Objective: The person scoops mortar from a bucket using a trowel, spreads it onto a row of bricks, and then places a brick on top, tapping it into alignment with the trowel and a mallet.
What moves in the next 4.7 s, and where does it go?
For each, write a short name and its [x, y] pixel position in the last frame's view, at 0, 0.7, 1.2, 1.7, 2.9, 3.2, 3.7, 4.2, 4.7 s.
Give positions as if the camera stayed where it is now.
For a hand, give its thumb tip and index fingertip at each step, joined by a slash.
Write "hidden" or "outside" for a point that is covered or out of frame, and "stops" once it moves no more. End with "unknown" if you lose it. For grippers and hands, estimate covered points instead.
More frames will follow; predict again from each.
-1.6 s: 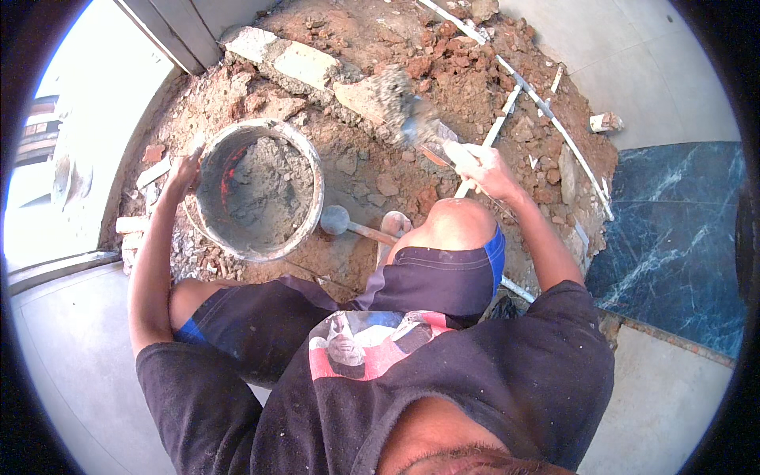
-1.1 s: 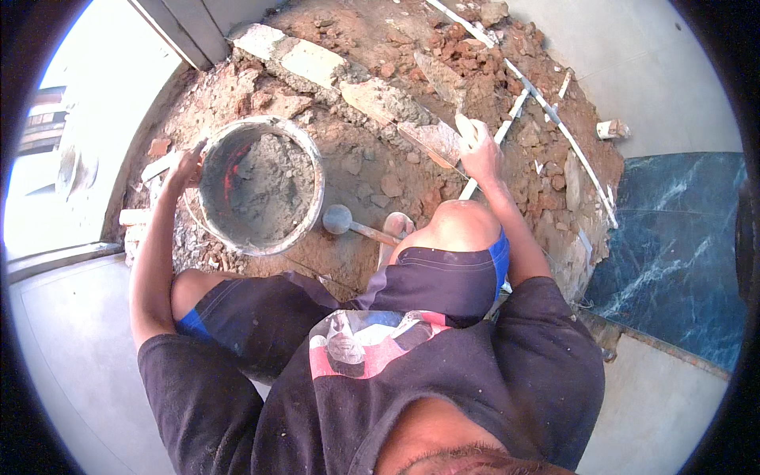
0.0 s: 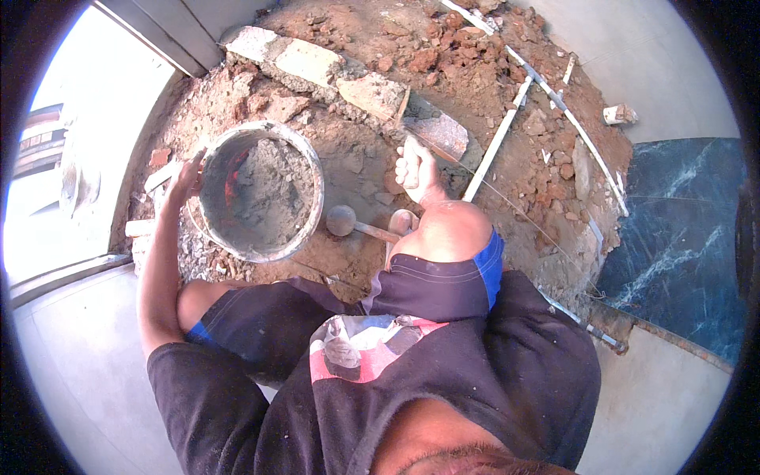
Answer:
pointed trowel with wooden handle: [401, 116] [403, 118] [405, 114] [409, 117] [455, 130] [420, 132] [415, 126] [372, 110] [309, 132]
right hand: [416, 140]/[401, 149] [417, 147]/[403, 156] [422, 150]/[408, 157] [426, 147]/[410, 156] [451, 159]/[455, 163] [422, 154]/[426, 160] [418, 148]/[422, 152] [411, 131]/[409, 136] [372, 174]/[362, 145]

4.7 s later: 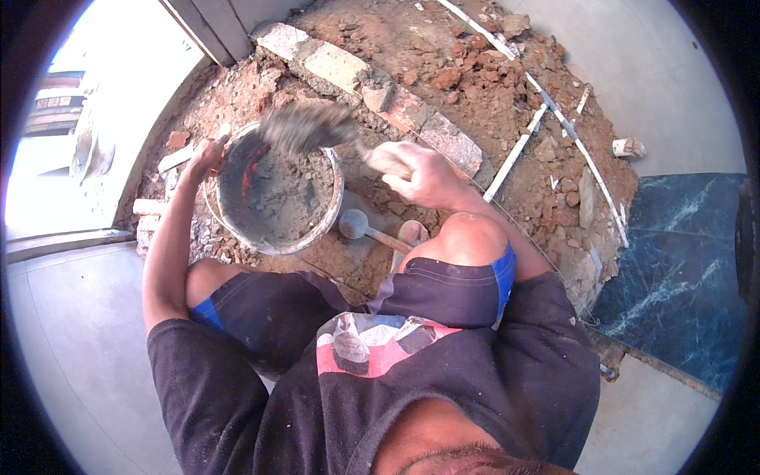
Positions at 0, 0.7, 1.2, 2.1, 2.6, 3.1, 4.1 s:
pointed trowel with wooden handle: [332, 131] [399, 124] [403, 116] [386, 112] [377, 106] [302, 150] [356, 177]
right hand: [389, 178]/[383, 149] [425, 159]/[426, 147] [429, 152]/[432, 141] [400, 136]/[402, 139] [398, 123]/[397, 123] [374, 175]/[361, 151] [408, 196]/[402, 179]

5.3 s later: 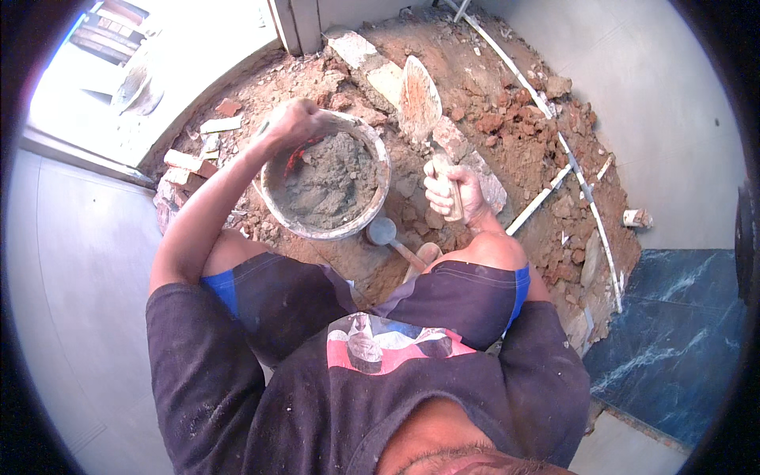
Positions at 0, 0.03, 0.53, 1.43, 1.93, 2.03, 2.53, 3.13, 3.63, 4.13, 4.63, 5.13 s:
pointed trowel with wooden handle: [420, 113] [423, 113] [387, 117] [373, 47] [423, 8] outside outside [418, 21] [591, 123] [615, 121] [615, 119] [622, 103]
left hand: [334, 118]/[319, 124] [346, 121]/[331, 127] [393, 143]/[400, 155] [364, 94]/[347, 81] [396, 74]/[369, 67] [411, 64]/[360, 59] [284, 42]/[251, 66] [437, 139]/[383, 136] [626, 198]/[599, 179] [649, 192]/[633, 178] [649, 183]/[624, 161] [656, 162]/[642, 152]
right hand: [452, 169]/[433, 173] [451, 167]/[433, 171] [390, 164]/[379, 159] [532, 176]/[527, 180] [601, 383]/[594, 389] [602, 410]/[596, 416] [578, 458]/[571, 457] [696, 282]/[690, 289] unknown

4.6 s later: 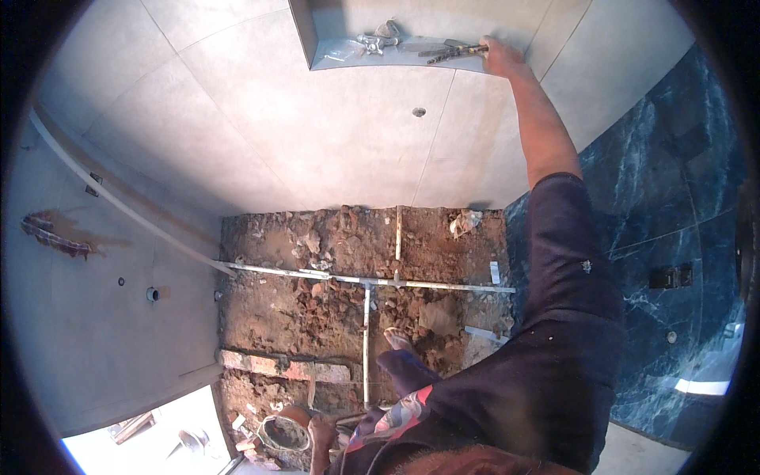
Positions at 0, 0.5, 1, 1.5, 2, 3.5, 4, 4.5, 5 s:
pointed trowel with wooden handle: [312, 395] [307, 388] [305, 387] [304, 383] [304, 378] outside outside [266, 474] outside
narrow flat metal scraper: hidden hidden hidden hidden hidden [260, 462] outside outside hidden
left hand: [337, 420]/[324, 419] [330, 416]/[323, 419] [331, 411]/[321, 413] [329, 407]/[318, 407] [329, 404]/[320, 406] outside outside outside outside
right hand: [489, 54]/[484, 44] [482, 46]/[478, 43] [472, 41]/[478, 46] [476, 45]/[483, 50] [490, 45]/[500, 49] [273, 473]/[285, 467] outside outside outside

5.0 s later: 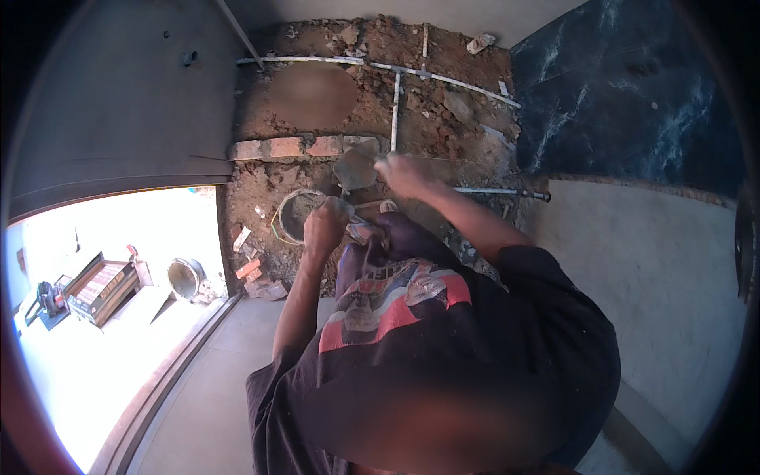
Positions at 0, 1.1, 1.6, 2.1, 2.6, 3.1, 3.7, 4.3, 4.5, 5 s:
pointed trowel with wooden handle: [354, 173] [373, 167] [372, 163] [350, 152] [378, 138] [385, 139] [387, 133] [392, 139] [396, 135] [386, 132]
narrow flat metal scraper: hidden [410, 149] [396, 164] [420, 125] [402, 157] [399, 126] [400, 141] [413, 111] [417, 118] [437, 147]
left hand: [348, 211]/[336, 205] [368, 211]/[349, 201] [370, 213]/[353, 202] [359, 182]/[373, 182] [369, 166]/[391, 168] [378, 164]/[398, 168] [380, 162]/[399, 167] [374, 162]/[399, 166] [373, 157]/[400, 161] [360, 154]/[387, 155]
right hand: [376, 171]/[389, 168] [413, 153]/[422, 154] [413, 173]/[421, 168] [430, 141]/[430, 142] [414, 165]/[415, 157] [414, 134]/[419, 128] [412, 146]/[417, 137] [427, 111]/[418, 129] [430, 119]/[424, 138] [453, 148]/[449, 166]

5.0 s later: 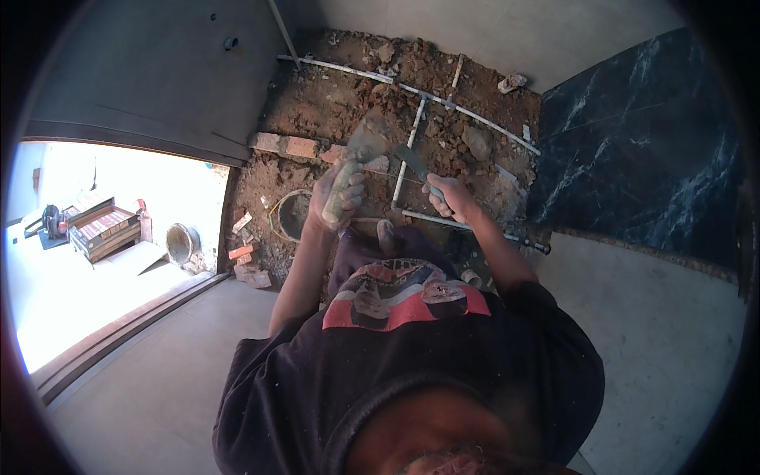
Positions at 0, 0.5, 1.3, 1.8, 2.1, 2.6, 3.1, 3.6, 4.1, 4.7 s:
pointed trowel with wooden handle: [365, 145] [376, 142] [368, 142] [365, 155] [363, 158] [337, 159] [308, 159] [320, 173] [347, 166] [345, 171]
narrow flat metal scraper: [419, 170] [402, 155] [409, 131] [399, 148] [391, 149] [388, 132] [346, 202] [343, 197] [308, 193] [283, 190]
left hand: [337, 161]/[360, 166] [358, 156]/[380, 167] [371, 186]/[369, 178] [357, 200]/[350, 184] [345, 200]/[338, 186] [323, 203]/[315, 191] [308, 201]/[306, 204] [324, 197]/[336, 198] [344, 187]/[350, 188] [289, 195]/[279, 190]
right hand: [435, 173]/[428, 191] [417, 165]/[420, 153] [420, 149]/[426, 145] [409, 157]/[413, 152] [404, 155]/[408, 151] [399, 141]/[410, 142] [357, 205]/[367, 205] [346, 203]/[350, 191] [344, 201]/[352, 191] [360, 200]/[360, 194]

